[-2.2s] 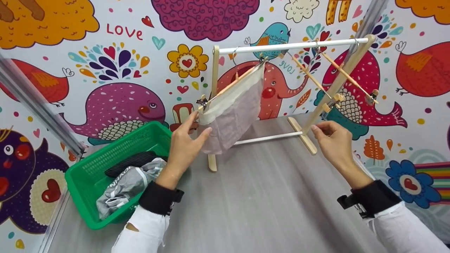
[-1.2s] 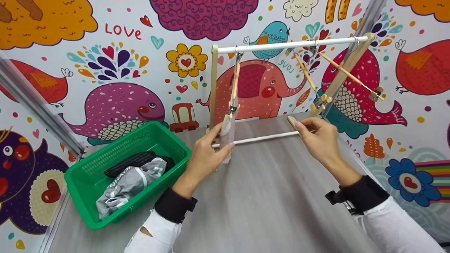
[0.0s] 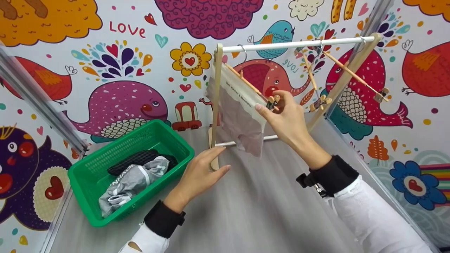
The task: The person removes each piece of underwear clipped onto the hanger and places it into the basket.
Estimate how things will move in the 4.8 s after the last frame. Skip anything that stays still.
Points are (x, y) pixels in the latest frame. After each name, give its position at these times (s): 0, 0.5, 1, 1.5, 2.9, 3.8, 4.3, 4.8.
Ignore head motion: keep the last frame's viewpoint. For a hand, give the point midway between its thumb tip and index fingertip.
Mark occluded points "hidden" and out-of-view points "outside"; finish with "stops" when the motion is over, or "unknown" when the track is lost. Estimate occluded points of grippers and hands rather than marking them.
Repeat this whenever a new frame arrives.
pink underwear with white waistband: (240, 116) (239, 114) (244, 114) (254, 109) (271, 157) (264, 175) (264, 175) (263, 180)
wooden clip hanger: (246, 82) (244, 80) (247, 77) (264, 71) (272, 125) (266, 146) (267, 148) (268, 151)
left hand: (228, 161) (227, 160) (224, 159) (222, 158) (217, 141) (220, 142) (220, 147) (223, 156)
right hand: (264, 103) (259, 103) (264, 99) (284, 98) (316, 145) (306, 156) stops

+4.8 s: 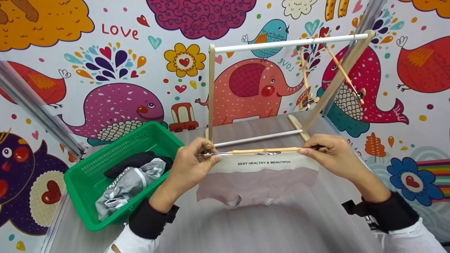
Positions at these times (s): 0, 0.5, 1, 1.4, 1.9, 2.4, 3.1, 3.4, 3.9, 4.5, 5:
pink underwear with white waistband: (258, 180) (257, 185) (255, 188) (255, 187) (256, 188) (240, 197) (219, 208) (218, 209) (218, 210) (218, 205) (219, 205)
wooden clip hanger: (263, 151) (261, 157) (261, 158) (262, 158) (263, 158) (263, 158) (265, 158) (264, 159) (266, 159) (269, 159) (271, 161)
left hand: (218, 158) (226, 170) (226, 173) (227, 172) (229, 172) (229, 171) (232, 172) (232, 172) (233, 172) (226, 166) (223, 167)
right hand: (302, 156) (297, 157) (299, 150) (308, 151) (309, 151) (310, 151) (302, 152) (295, 157) (293, 162) (300, 163) (302, 167)

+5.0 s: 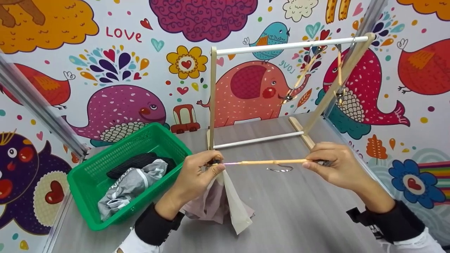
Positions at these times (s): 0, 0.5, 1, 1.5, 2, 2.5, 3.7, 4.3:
pink underwear with white waistband: (220, 205) (220, 206) (219, 205) (218, 222) stops
wooden clip hanger: (271, 162) (271, 164) (270, 164) (270, 164) (269, 163) (268, 156) (278, 131) (277, 124)
left hand: (224, 168) (224, 168) (222, 167) (221, 166) (220, 164) (217, 162) (226, 199) (226, 217)
right hand: (303, 168) (304, 170) (302, 171) (302, 171) (302, 171) (309, 167) (311, 155) (307, 148)

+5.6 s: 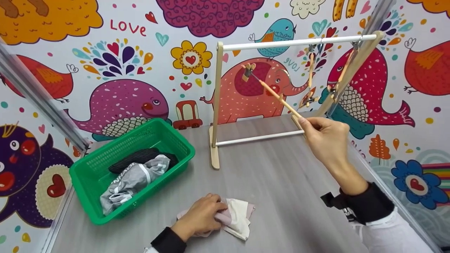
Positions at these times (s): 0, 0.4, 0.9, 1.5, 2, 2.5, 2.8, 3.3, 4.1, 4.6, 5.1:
pink underwear with white waistband: (228, 219) (226, 219) (222, 208) (226, 207) (225, 208) (224, 209) (224, 210) (223, 211) (218, 204) (211, 195) (186, 173)
wooden clip hanger: (280, 98) (274, 93) (271, 79) (264, 73) (259, 75) (258, 77) (260, 76) stops
left hand: (224, 221) (221, 219) (220, 207) (224, 205) (225, 207) (224, 208) (224, 208) (223, 209) (216, 202) (207, 196) (180, 177)
right hand: (299, 122) (294, 116) (289, 102) (277, 91) (272, 93) (268, 100) (267, 102) (268, 105) (272, 116) (273, 129) (275, 142)

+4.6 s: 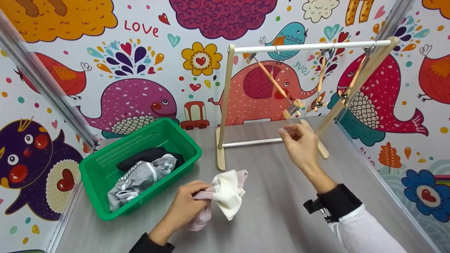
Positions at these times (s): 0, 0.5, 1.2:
pink underwear with white waistband: (219, 197) (194, 174) (154, 157)
left hand: (212, 197) (186, 177) (141, 159)
right hand: (282, 132) (282, 146) (289, 160)

